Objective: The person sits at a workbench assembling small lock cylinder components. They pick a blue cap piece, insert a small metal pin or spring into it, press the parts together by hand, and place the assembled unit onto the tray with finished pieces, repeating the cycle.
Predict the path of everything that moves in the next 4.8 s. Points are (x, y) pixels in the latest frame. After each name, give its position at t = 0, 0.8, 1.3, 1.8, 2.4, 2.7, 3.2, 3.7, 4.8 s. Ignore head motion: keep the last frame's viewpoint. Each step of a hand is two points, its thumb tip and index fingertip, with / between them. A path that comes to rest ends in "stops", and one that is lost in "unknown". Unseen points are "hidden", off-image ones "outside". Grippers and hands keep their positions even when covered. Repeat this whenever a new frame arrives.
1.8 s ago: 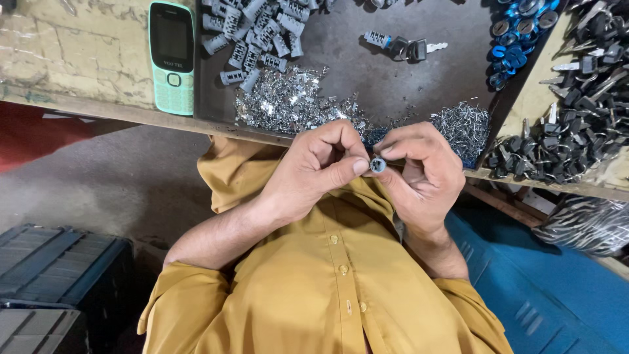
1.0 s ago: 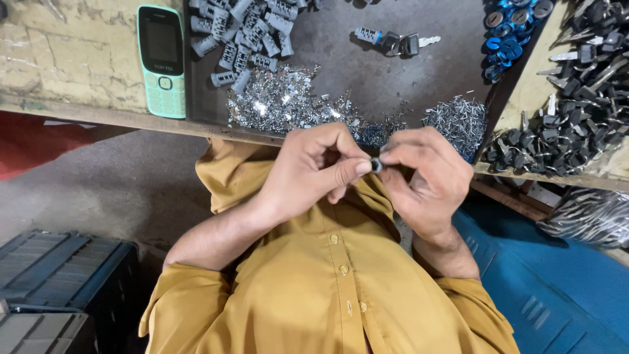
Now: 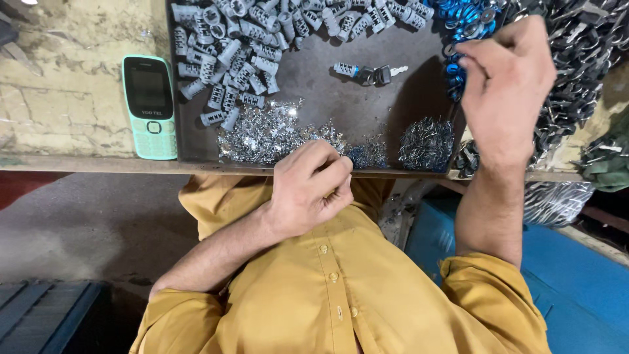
grey lock cylinder: (352, 174) (361, 177) (360, 179) (348, 174) (333, 168) (318, 159) (325, 167) hidden hidden
blue lock cap: hidden (365, 174) (364, 173) (353, 176) (340, 169) (325, 159) (334, 170) (348, 179) hidden
black keys with capped cylinder: (371, 75) (371, 75) (371, 75) (371, 75) (371, 75) (373, 68) (354, 179) (364, 178) hidden
left hand: (346, 177)/(347, 168) (360, 193)/(355, 184) (356, 189)/(350, 185) (353, 178)/(344, 173) (337, 174)/(339, 164) (321, 164)/(324, 155) (337, 175)/(337, 159) (338, 186)/(350, 166) (304, 160)/(300, 153)
right hand: (472, 67)/(464, 50) (369, 182)/(379, 156) (366, 183)/(377, 158) (362, 184)/(359, 166) (364, 154)/(384, 113) (385, 80)/(389, 59) (359, 180)/(360, 172) (355, 178)/(365, 142) (331, 117)/(331, 107)

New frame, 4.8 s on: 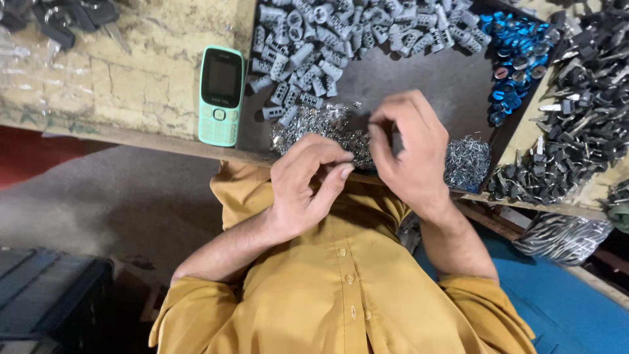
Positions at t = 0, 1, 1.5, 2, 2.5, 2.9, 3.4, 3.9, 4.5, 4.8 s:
left hand: (347, 164)/(344, 156) (345, 157)/(342, 149) (344, 156)/(341, 149) (361, 181)/(355, 171) (373, 208)/(369, 202) (364, 191)/(357, 192) (374, 195)/(366, 193) (374, 192)/(367, 189) (389, 188)/(385, 187) (392, 186)/(393, 187)
right hand: (374, 126)/(377, 116) (376, 114)/(378, 102) (363, 110)/(364, 102) (375, 178)/(379, 170) (373, 212)/(386, 200) (413, 133)/(423, 124) (424, 125)/(430, 121) (407, 111)/(414, 106) (399, 188)/(408, 184) (401, 182)/(412, 181)

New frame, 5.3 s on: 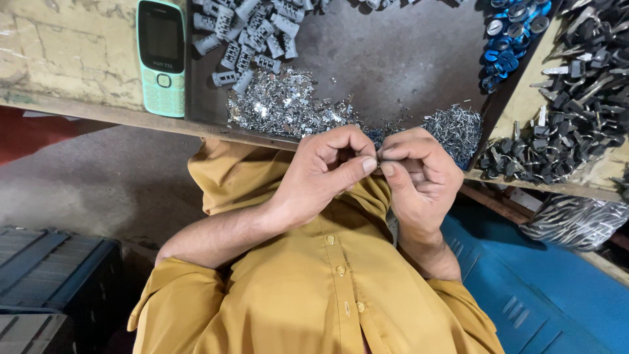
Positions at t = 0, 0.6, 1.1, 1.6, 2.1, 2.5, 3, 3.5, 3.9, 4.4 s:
grey lock cylinder: hidden hidden hidden hidden hidden hidden hidden (376, 45) (380, 154) (373, 171)
left hand: (371, 163)/(366, 165) (353, 165)/(351, 166) (354, 168)/(348, 170) (377, 164)/(373, 168) (378, 168)/(375, 171) (383, 176)/(379, 175) (364, 164)/(356, 167) (343, 152)/(335, 154) (352, 160)/(345, 159) (360, 171)/(353, 171)
right hand: (384, 162)/(390, 154) (441, 153)/(450, 138) (476, 135)/(478, 146) (383, 171)/(397, 170) (382, 171)/(398, 171) (384, 178)/(402, 171) (379, 57)/(382, 37) (376, 62)/(371, 37) (378, 152)/(381, 139) (369, 164)/(383, 156)

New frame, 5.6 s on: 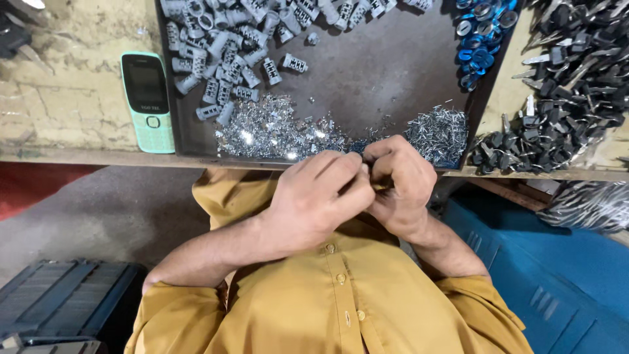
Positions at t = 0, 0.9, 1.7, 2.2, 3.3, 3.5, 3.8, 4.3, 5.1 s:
grey lock cylinder: (365, 165) hidden hidden hidden hidden hidden (365, 152) (375, 148) (352, 143)
blue lock cap: hidden hidden hidden hidden (422, 105) (383, 138) (372, 148) (380, 143) (361, 141)
left hand: (353, 197)/(363, 180) (335, 161)/(330, 154) (321, 154)/(322, 146) (331, 152)/(330, 145) (336, 134)/(334, 125) (357, 153)/(356, 143) (362, 162)/(359, 152) (368, 158)/(364, 151) (358, 149)/(354, 88)
right hand: (350, 168)/(377, 169) (448, 36)/(449, 29) (445, 61)/(461, 41) (441, 75)/(451, 53) (419, 114)/(428, 91) (387, 147)/(387, 119) (376, 158)/(381, 137) (382, 158)/(380, 130) (359, 188)/(372, 135)

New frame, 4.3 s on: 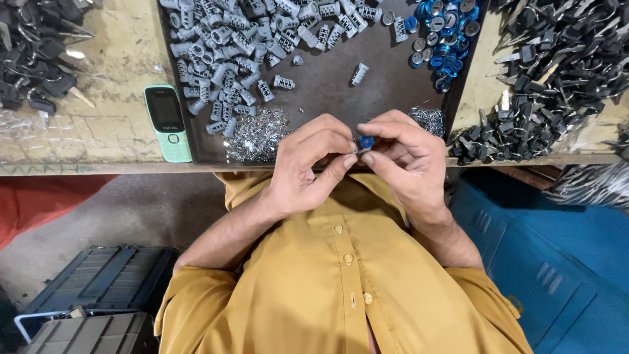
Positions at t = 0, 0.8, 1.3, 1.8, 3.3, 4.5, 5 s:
grey lock cylinder: (358, 149) (335, 146) (347, 146) (358, 145) hidden (347, 94) (312, 58)
blue lock cap: (366, 143) (343, 144) (355, 146) (365, 148) hidden (359, 97) (321, 64)
pair of black-headed keys: hidden hidden hidden hidden (367, 153) (366, 112) (325, 89)
left hand: (353, 158)/(348, 153) (345, 150)/(336, 99) (348, 158)/(354, 147) (351, 152)/(356, 142) (346, 160)/(360, 142) (327, 139)/(310, 109) (285, 130)/(282, 122)
right hand: (368, 155)/(364, 131) (347, 183)/(354, 138) (341, 165)/(355, 146) (518, 99)/(525, 93) (374, 149)/(379, 145) (368, 110)/(374, 89) (339, 76)/(336, 65)

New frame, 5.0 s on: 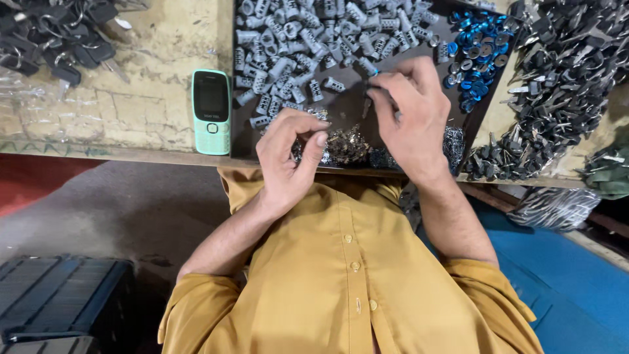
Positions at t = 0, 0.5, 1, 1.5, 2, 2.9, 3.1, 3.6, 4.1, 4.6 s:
left hand: (324, 132)/(320, 125) (339, 141)/(337, 135) (343, 147)/(342, 139) (309, 139)/(299, 125) (327, 167)/(320, 161) (328, 171)/(326, 172) (334, 176)/(328, 177) (362, 177)/(360, 176) (364, 184)/(360, 182) (356, 176)/(355, 175)
right hand: (374, 88)/(377, 76) (387, 40)/(398, 28) (414, 70)/(417, 58) (347, 145)/(346, 140) (351, 157)/(355, 150) (390, 112)/(395, 110) (398, 113)/(406, 108) (374, 177)/(377, 172) (374, 181)/(378, 175) (439, 153)/(444, 148)

